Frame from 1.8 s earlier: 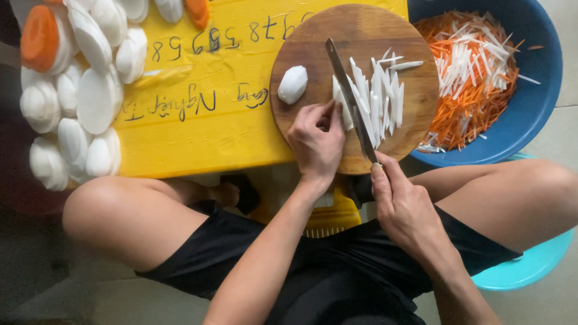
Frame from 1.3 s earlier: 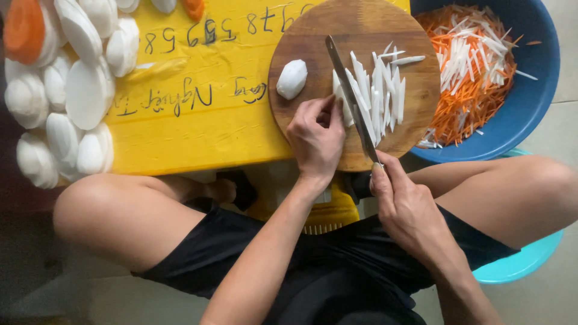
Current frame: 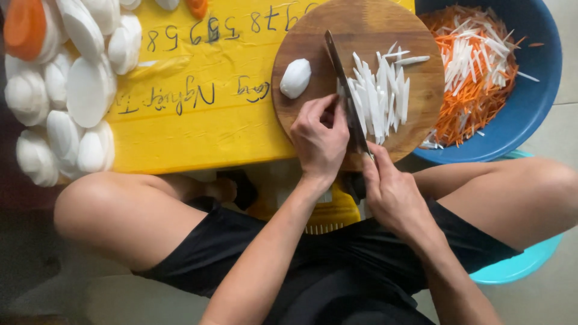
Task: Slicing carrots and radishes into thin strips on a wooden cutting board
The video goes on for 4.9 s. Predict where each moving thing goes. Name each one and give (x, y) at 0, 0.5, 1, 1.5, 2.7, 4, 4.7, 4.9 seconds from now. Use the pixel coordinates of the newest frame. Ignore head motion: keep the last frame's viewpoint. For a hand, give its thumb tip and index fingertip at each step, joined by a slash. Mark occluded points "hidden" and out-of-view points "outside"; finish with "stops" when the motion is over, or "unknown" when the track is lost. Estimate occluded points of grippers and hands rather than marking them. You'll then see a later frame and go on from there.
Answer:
kitchen knife: (352, 110) (361, 115) (360, 118) (360, 119) (356, 118) (354, 120) (358, 117) (354, 121)
stack of white radish slices: (342, 95) (343, 102) (344, 102) (343, 102) (341, 102) (340, 106) stops
left hand: (341, 102)/(337, 97) (339, 106)/(336, 100) (340, 104)/(339, 104) (338, 105)/(338, 103) (338, 106)/(334, 102) (337, 109)/(334, 102) stops
right hand: (368, 160)/(360, 143) (380, 169)/(373, 148) (378, 174)/(372, 154) (378, 175)/(374, 155) (378, 173)/(369, 153) (374, 175)/(365, 154) (374, 168)/(366, 149) (373, 176)/(366, 156)

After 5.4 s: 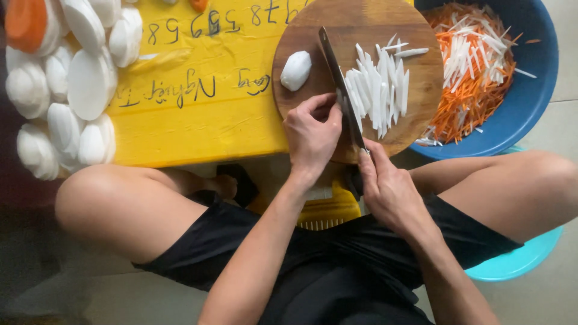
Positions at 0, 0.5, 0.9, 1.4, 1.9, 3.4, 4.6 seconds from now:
kitchen knife: (349, 107) (358, 112) (356, 126) (360, 116) (367, 114) (358, 131) (360, 114)
stack of white radish slices: (340, 99) (342, 102) (340, 103) (330, 108) (339, 105) (332, 100) (331, 98)
left hand: (339, 106)/(337, 95) (338, 103)/(337, 94) (338, 100)/(338, 96) (321, 109)/(322, 100) (333, 107)/(332, 96) (325, 107)/(325, 103) (325, 98)/(328, 94)
right hand: (364, 156)/(357, 141) (376, 167)/(370, 145) (373, 180)/(369, 159) (377, 166)/(370, 148) (381, 169)/(374, 148) (377, 181)/(370, 158) (374, 166)/(366, 147)

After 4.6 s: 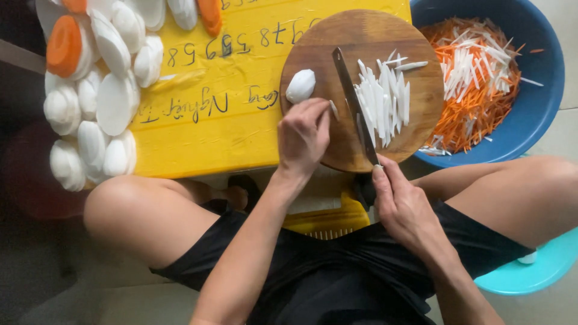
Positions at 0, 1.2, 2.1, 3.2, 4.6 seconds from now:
kitchen knife: (361, 124) (373, 121) (367, 119) (361, 116) (366, 120)
stack of white radish slices: (301, 86) (345, 110) (343, 107) stops
left hand: (328, 110)/(331, 105) (355, 125)/(344, 105) (344, 129)/(350, 105) (342, 132)/(347, 103) (342, 134)/(346, 110)
right hand: (377, 172)/(369, 154) (396, 166)/(385, 150) (383, 165)/(376, 148) (376, 163)/(369, 147) (384, 168)/(375, 149)

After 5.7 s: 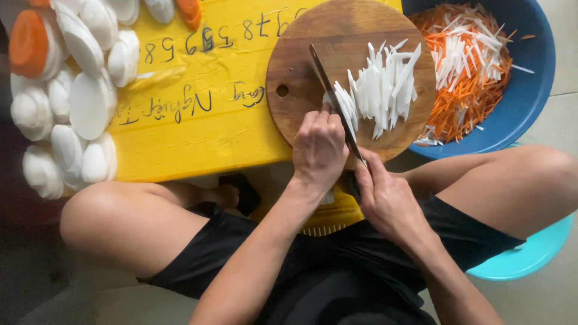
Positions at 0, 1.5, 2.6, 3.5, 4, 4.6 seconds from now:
kitchen knife: (344, 122) (341, 126) (352, 114) (337, 132) (454, 80) (529, 50)
pile of white radish strips: (384, 88) (384, 88) (384, 88) (384, 88) (474, 51) (550, 61)
left hand: (330, 135)/(335, 124) (324, 137)/(330, 132) (325, 135)/(331, 124) (302, 114)/(303, 99) (306, 113)/(308, 99) (530, 100)/(561, 46)
right hand: (359, 167)/(353, 151) (359, 171)/(353, 154) (371, 162)/(363, 144) (358, 177)/(347, 156) (466, 125)/(449, 121) (508, 104)/(511, 99)

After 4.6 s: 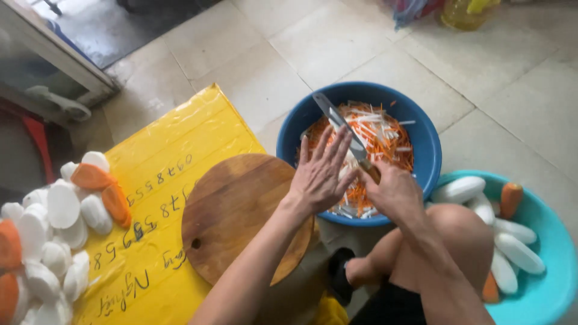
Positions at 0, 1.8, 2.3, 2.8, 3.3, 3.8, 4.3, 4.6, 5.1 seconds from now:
kitchen knife: (348, 137) (236, 155) (222, 178) (226, 188) (240, 181) (236, 184) (228, 188) (250, 194) (266, 228)
stack of orange carrot slices: (7, 244) (7, 244) (7, 244) (7, 244) (7, 244) (10, 245) (108, 215) (241, 215) (238, 224)
right hand: (360, 175)/(368, 167) (263, 186)/(269, 180) (250, 204)/(255, 193) (254, 216)/(259, 201) (266, 203)/(271, 191) (261, 207)/(267, 194) (254, 215)/(258, 201) (273, 226)/(277, 211) (284, 270)/(281, 251)

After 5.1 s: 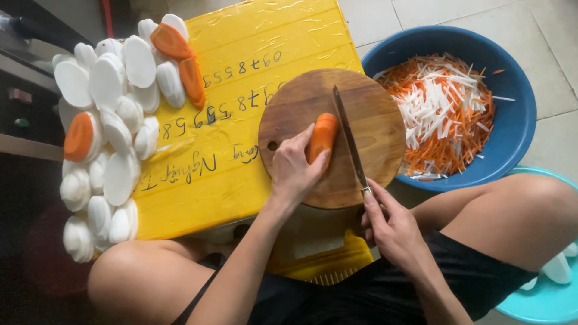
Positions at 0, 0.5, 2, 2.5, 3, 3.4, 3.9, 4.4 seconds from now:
kitchen knife: (354, 152) (349, 151) (343, 144) (346, 150) (354, 148) (349, 152) (348, 144) (340, 145)
stack of orange carrot slices: (322, 139) (331, 139) (319, 117) (320, 118) (319, 117) (319, 116) (316, 115) (314, 115)
left hand: (328, 154)/(316, 124) (331, 146)/(328, 124) stops
right hand: (365, 197)/(359, 179) (360, 195)/(356, 178) (357, 183)/(351, 167) (364, 193)/(360, 178) (370, 186)/(365, 176) (368, 195)/(364, 182) (368, 185)/(363, 174) (359, 186)/(354, 172)

